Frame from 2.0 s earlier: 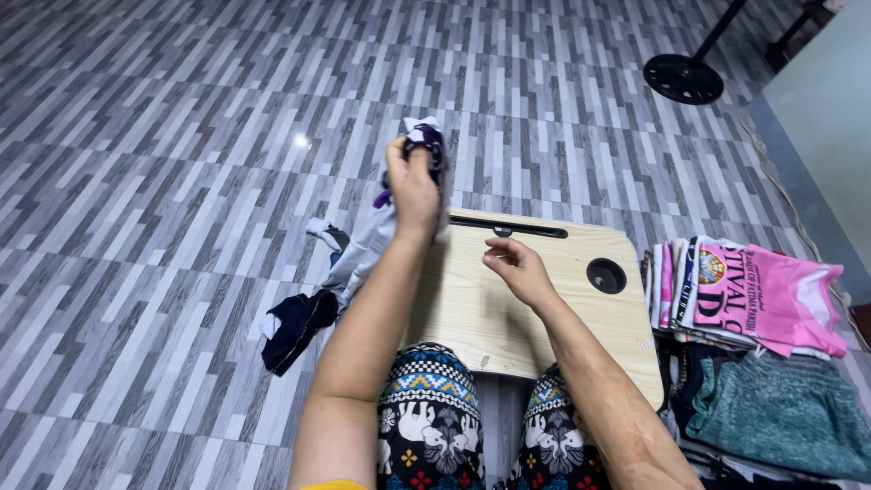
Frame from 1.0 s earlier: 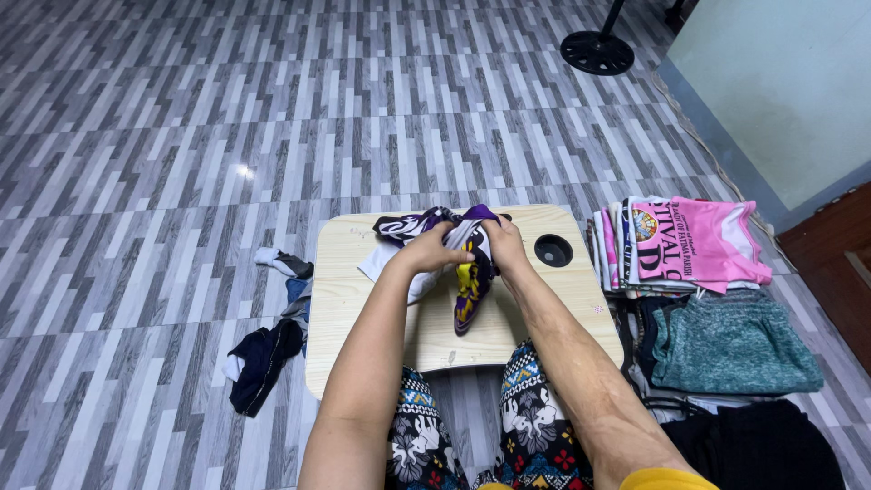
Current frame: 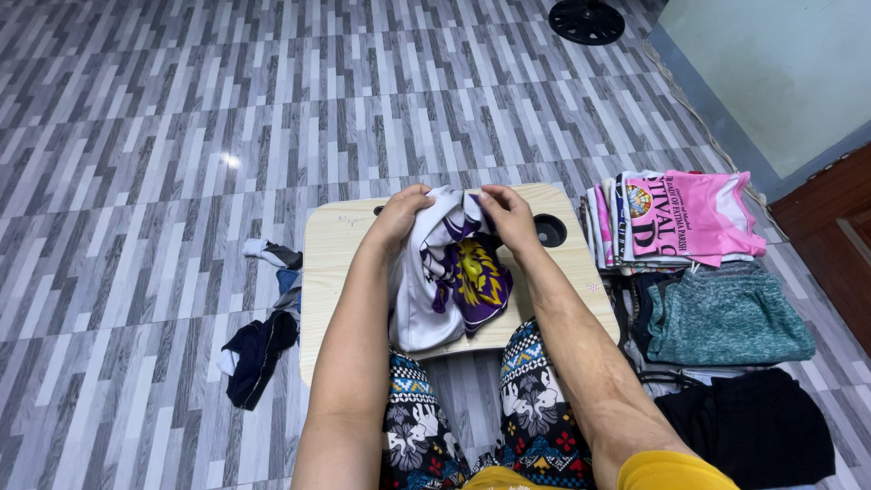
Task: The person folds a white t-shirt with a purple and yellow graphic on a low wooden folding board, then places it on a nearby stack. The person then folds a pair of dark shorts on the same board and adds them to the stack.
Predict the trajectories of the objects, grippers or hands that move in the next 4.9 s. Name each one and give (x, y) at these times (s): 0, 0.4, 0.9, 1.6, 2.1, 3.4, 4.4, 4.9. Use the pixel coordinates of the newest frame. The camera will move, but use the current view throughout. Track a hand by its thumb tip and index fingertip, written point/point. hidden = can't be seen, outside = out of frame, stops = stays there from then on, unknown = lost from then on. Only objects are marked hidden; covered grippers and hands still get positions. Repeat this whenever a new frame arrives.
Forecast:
white t-shirt with purple and yellow lion graphic: (448, 269) (444, 273) (453, 261) (434, 242) (439, 239) (439, 218) (433, 214) (428, 230)
left hand: (431, 200)/(435, 200) (444, 197)/(439, 201) (428, 276)/(412, 246) (349, 189)/(343, 188) (359, 178)/(350, 171) (375, 220)/(374, 208) (363, 252)/(351, 248) (339, 281)/(332, 284)
right hand: (482, 197)/(482, 189) (446, 226)/(442, 220) (481, 194)/(473, 191) (476, 207)/(479, 203) (490, 203)/(496, 191) (499, 222)/(494, 208) (513, 233)/(497, 226) (519, 263)/(522, 251)

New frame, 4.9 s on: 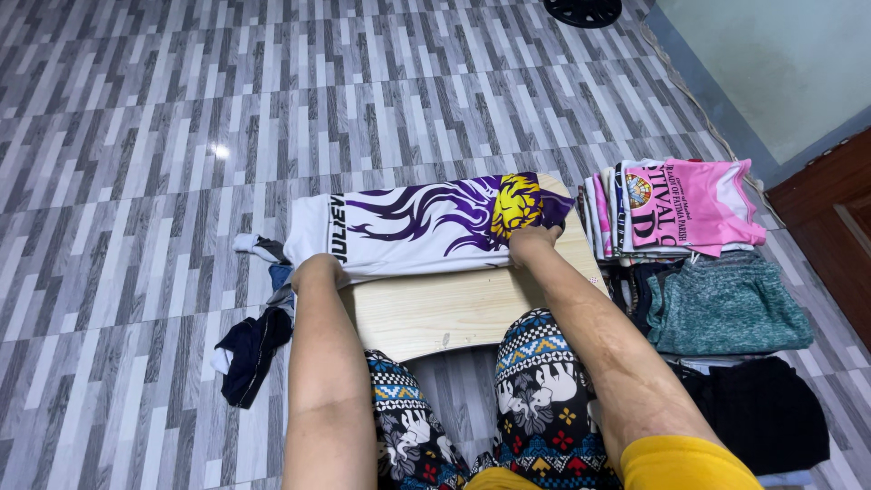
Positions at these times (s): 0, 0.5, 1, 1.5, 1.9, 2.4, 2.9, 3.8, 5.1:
left hand: (338, 281)/(330, 285) (347, 283)/(335, 281) (461, 257)/(449, 221) unknown
right hand: (520, 262)/(522, 249) (524, 290)/(527, 274) (507, 295)/(513, 287) (533, 229)/(538, 216) (544, 228)/(554, 207) (587, 224)/(595, 218) (532, 247)/(541, 219) (527, 275)/(552, 244) (416, 300)/(409, 283)

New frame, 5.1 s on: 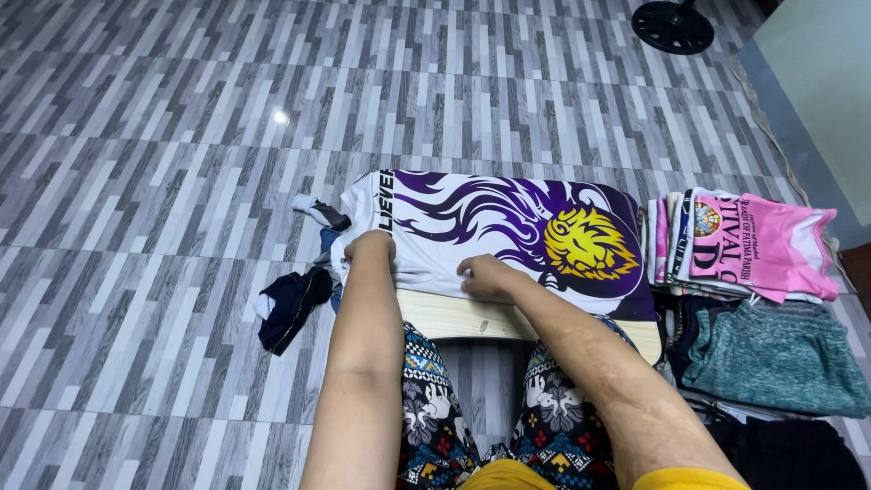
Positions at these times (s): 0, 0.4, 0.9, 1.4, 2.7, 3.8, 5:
left hand: (385, 259)/(382, 257) (396, 254)/(395, 255) (448, 241)/(456, 239) (414, 213)/(418, 210) (334, 266)/(338, 258) (505, 250)/(494, 217) (501, 261)/(492, 221)
right hand: (466, 288)/(461, 271) (461, 283)/(455, 263) (451, 254)/(460, 237) (459, 247)/(462, 227) (430, 283)/(420, 277) (495, 257)/(505, 223) (504, 268)/(514, 235)

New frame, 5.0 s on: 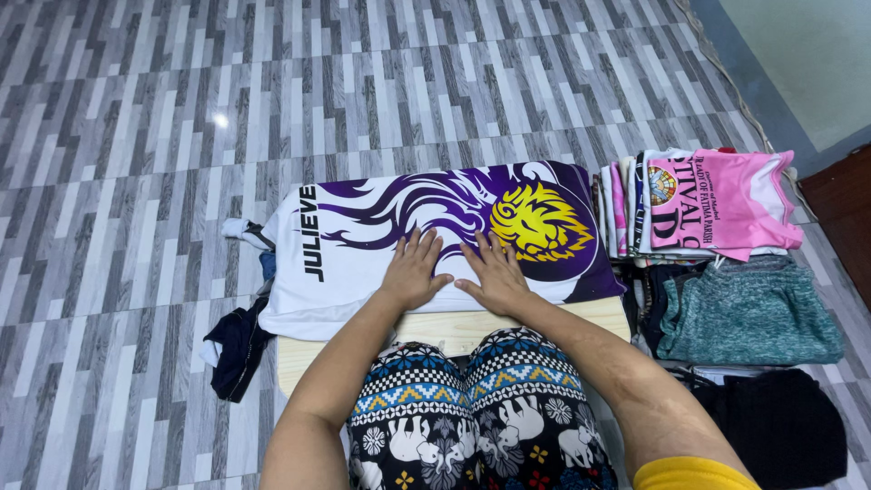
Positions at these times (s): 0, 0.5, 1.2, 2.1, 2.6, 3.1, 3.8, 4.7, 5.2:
left hand: (452, 276)/(437, 233) (402, 256)/(372, 224) (336, 264)/(296, 247) (438, 289)/(429, 253) (394, 272)/(369, 241) (372, 249)/(340, 222) (458, 244)/(445, 212) (348, 248)/(316, 228) (338, 275)/(309, 256)
right hand: (456, 284)/(463, 244) (489, 266)/(508, 232) (523, 255)/(546, 228) (490, 269)/(508, 235) (557, 259)/(586, 237) (508, 245)/(533, 212) (453, 255)/(462, 221) (520, 252)/(545, 226) (536, 271)/(556, 245)

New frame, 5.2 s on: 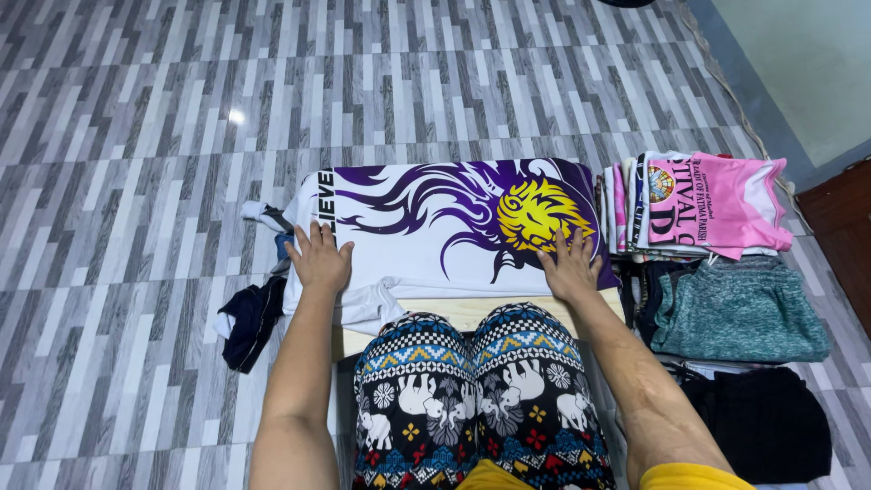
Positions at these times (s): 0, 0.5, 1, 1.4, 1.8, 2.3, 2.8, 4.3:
white t-shirt with purple and yellow lion graphic: (449, 234) (447, 235) (446, 233) (445, 233) (443, 239) (446, 237) (449, 215) (450, 217)
left hand: (351, 246)/(325, 227) (357, 327)/(364, 301) (335, 268)/(330, 267) (350, 296)/(333, 276) (350, 307)/(349, 290) (341, 298)/(344, 282) (338, 216)/(332, 202) (461, 277)/(449, 232)
right hand: (540, 254)/(561, 232) (547, 304)/(552, 289) (551, 278)/(555, 273) (570, 278)/(563, 267) (594, 292)/(580, 280) (606, 269)/(596, 265) (595, 199)/(581, 192) (487, 251)/(502, 217)

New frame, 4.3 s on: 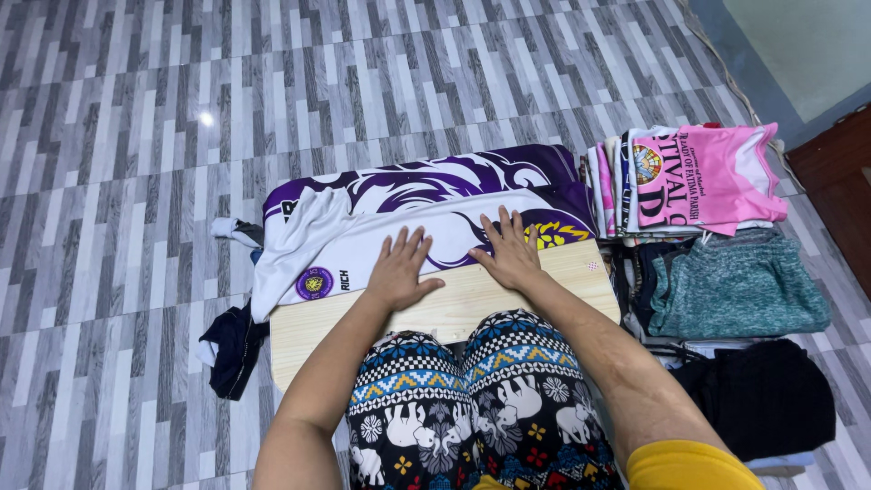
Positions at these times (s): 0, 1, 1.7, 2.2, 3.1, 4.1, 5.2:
white t-shirt with purple and yellow lion graphic: (427, 220) (416, 216) (414, 216) (414, 214) (409, 214) (419, 212) (416, 212)
left hand: (444, 284)/(428, 236) (304, 284)/(306, 266) (304, 287)/(307, 275) (304, 288)/(306, 275) (241, 250)/(239, 249) (258, 233)/(252, 238) (248, 260)/(243, 271)
right hand: (469, 252)/(482, 215) (468, 274)/(486, 227) (451, 250)/(464, 215) (341, 283)/(347, 238) (343, 291)/(351, 241) (342, 299)/(350, 241) (342, 299)/(349, 240)

